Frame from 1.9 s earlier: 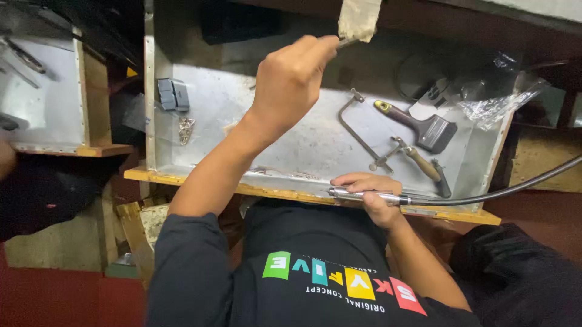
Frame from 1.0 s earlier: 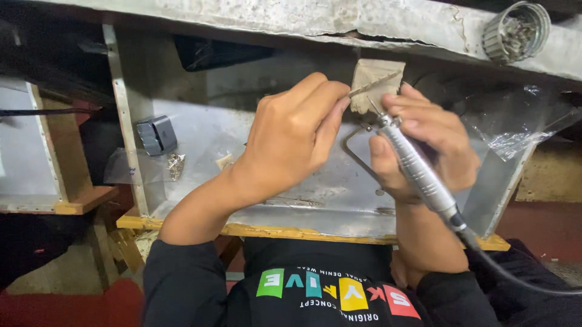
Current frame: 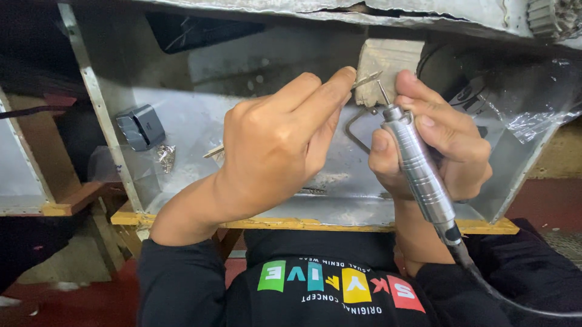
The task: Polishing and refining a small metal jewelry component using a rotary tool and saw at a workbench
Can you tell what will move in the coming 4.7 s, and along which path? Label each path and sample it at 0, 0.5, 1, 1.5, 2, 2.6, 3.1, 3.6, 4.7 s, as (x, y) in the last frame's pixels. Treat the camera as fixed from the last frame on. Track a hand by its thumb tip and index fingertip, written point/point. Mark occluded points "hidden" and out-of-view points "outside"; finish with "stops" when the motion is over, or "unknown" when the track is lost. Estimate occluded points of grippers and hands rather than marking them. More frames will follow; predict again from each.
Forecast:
right hand: (377, 137)/(422, 127) (375, 134)/(422, 129) (372, 133)/(418, 128) (372, 131)/(416, 128) (370, 130)/(414, 126) (367, 129)/(411, 123) (370, 132)/(415, 129) (372, 130)/(418, 126) (372, 128)/(419, 126)

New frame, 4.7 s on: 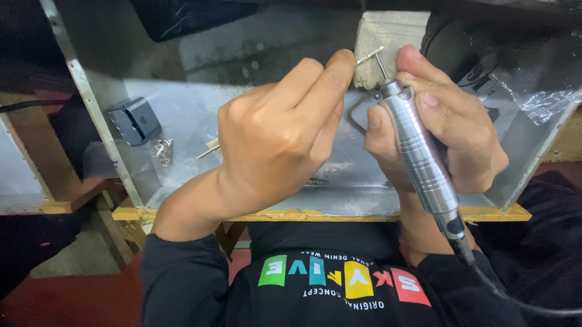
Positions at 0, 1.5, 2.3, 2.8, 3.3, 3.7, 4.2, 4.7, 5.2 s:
left hand: (319, 79)/(345, 59) (328, 79)/(350, 62) (327, 83)/(350, 58) (326, 82)/(350, 56) (329, 85)/(349, 53) (326, 82)/(350, 54) (326, 84)/(348, 54) (323, 88)/(348, 55) (334, 78)/(341, 77)

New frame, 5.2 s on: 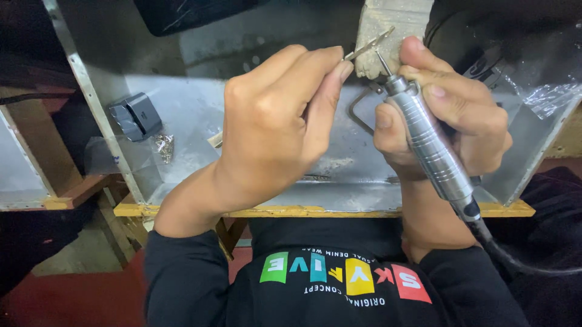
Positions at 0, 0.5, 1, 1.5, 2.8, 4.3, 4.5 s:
silver rotary tool handpiece: (430, 145) (417, 144) (416, 143) (417, 143) (421, 142) (425, 143) (434, 143)
right hand: (379, 112)/(432, 97) (369, 113)/(423, 104) (365, 113)/(419, 104) (364, 113)/(416, 103) (366, 109)/(423, 98) (370, 112)/(424, 101) (383, 117)/(437, 95)

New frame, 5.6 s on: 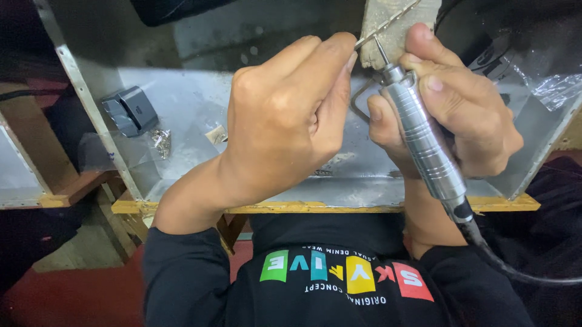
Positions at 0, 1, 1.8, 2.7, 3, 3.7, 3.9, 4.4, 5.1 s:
silver rotary tool handpiece: (425, 139) (428, 136) (432, 137) (429, 141) (428, 140) (430, 138) (430, 137) (430, 138) (445, 144)
left hand: (339, 59)/(351, 59) (336, 62)/(350, 59) (335, 62)/(349, 59) (343, 59)/(354, 56) (344, 59)/(352, 60) (338, 61)/(354, 61) (339, 64)/(355, 61) (340, 62)/(352, 62) (335, 44)/(339, 29)
right hand: (370, 108)/(427, 95) (373, 107)/(431, 94) (371, 107)/(431, 92) (380, 111)/(431, 96) (375, 111)/(431, 97) (372, 110)/(432, 92) (374, 108)/(429, 93) (373, 108)/(432, 96) (393, 114)/(447, 91)

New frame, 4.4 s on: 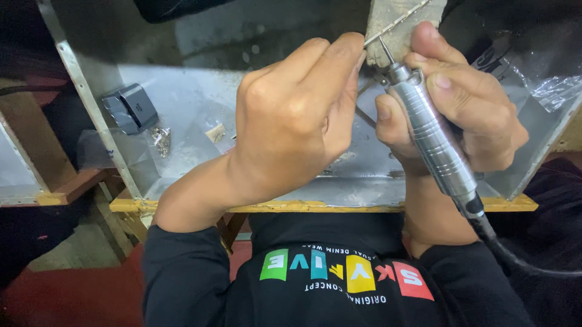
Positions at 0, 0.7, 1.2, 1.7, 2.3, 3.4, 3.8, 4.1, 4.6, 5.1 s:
silver rotary tool handpiece: (434, 135) (448, 142) (439, 132) (438, 129) (439, 130) (439, 129) (440, 132) (438, 131) (443, 132) (443, 131)
left hand: (344, 60)/(357, 60) (340, 41)/(344, 26) (338, 43)/(345, 47) (340, 44)/(352, 37) (341, 39)/(347, 47) (337, 38)/(348, 49) (337, 43)/(348, 47) (340, 47)/(354, 40) (326, 51)/(337, 58) (333, 49)/(343, 53)
right hand: (377, 105)/(436, 94) (396, 112)/(450, 89) (380, 102)/(441, 83) (380, 99)/(440, 82) (380, 89)/(440, 82) (380, 90)/(439, 79) (381, 99)/(444, 85) (378, 92)/(441, 81) (386, 94)/(448, 80) (386, 87)/(450, 79)

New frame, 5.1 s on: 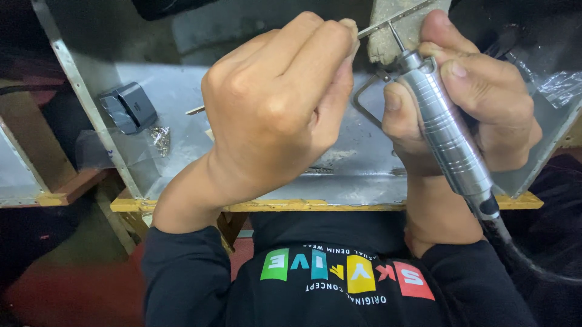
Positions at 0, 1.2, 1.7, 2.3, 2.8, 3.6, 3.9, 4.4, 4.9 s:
thin metal jewelry strip: (387, 21) (386, 22) (387, 22) (386, 22) (373, 28) (370, 28) (376, 27) stops
left hand: (333, 46)/(343, 50) (331, 45)/(338, 59) (330, 48)/(338, 62) (328, 48)/(333, 66) (325, 50)/(317, 68) (318, 52)/(324, 55) (309, 57)/(308, 78) (305, 54)/(307, 81) (310, 57)/(310, 77)
right hand: (388, 86)/(456, 76) (388, 80)/(452, 73) (391, 83)/(456, 76) (387, 87)/(452, 74) (400, 87)/(464, 74) (399, 91)/(467, 76) (391, 89)/(460, 76) (387, 91)/(458, 76) (390, 82)/(459, 76)

